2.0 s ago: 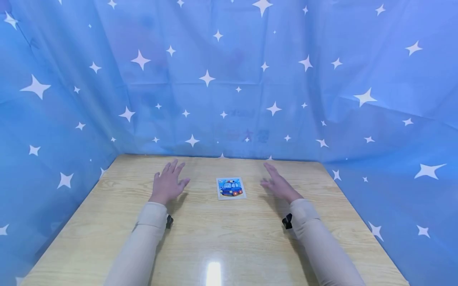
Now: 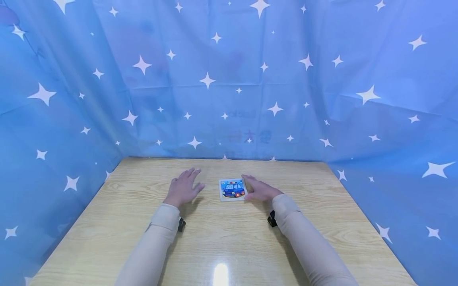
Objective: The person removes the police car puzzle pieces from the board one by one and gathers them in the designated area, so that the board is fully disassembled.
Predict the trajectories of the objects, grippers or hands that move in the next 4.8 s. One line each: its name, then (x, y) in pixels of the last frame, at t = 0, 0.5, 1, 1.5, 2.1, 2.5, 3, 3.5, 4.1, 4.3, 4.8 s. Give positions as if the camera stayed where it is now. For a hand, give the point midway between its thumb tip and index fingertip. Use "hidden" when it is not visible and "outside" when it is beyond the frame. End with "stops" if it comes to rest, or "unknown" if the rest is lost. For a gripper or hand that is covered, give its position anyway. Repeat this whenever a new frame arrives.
left hand: (207, 177) (209, 177) (214, 179) (219, 180) (225, 181) (229, 182) (232, 181) (235, 181) (238, 183) (239, 183) (244, 184)

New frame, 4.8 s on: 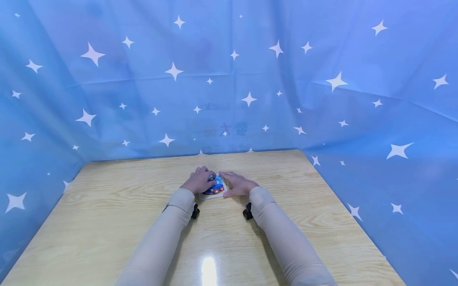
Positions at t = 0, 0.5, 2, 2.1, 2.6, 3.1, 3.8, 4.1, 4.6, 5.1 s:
left hand: (222, 179) (225, 178) (225, 179) (225, 179) (224, 179) (223, 177) (221, 176) (215, 177) (207, 179) (208, 177)

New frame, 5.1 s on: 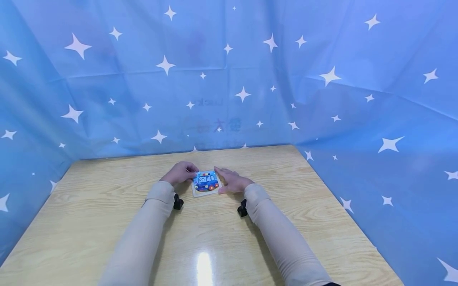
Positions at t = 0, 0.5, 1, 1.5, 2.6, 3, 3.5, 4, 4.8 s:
light blue corner puzzle piece: (198, 175) (198, 175) (197, 175) (197, 175) (197, 175) (196, 175) (194, 173) (193, 175) (184, 174)
left hand: (202, 174) (202, 174) (201, 173) (200, 173) (201, 173) (200, 172) (198, 170) (198, 171) (188, 170)
right hand: (221, 179) (219, 181) (216, 182) (214, 183) (213, 186) (213, 185) (215, 181) (219, 180) unknown

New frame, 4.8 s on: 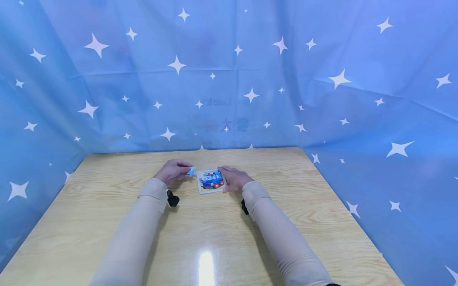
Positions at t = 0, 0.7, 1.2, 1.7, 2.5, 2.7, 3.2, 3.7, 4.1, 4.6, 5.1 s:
light blue corner puzzle piece: (191, 172) (176, 172) (164, 174) (153, 177) (141, 180) (138, 180) (135, 180) stops
left hand: (196, 168) (180, 168) (169, 170) (156, 173) (145, 177) (142, 176) (137, 177) stops

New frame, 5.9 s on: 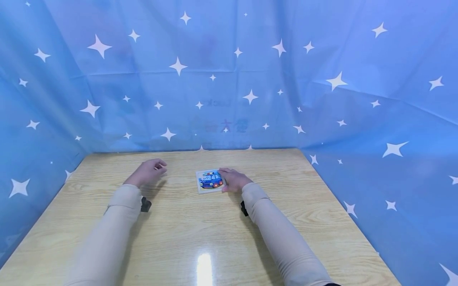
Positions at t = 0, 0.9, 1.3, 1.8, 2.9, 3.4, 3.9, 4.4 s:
left hand: (171, 168) (200, 167) (207, 167) (210, 168) (212, 169) stops

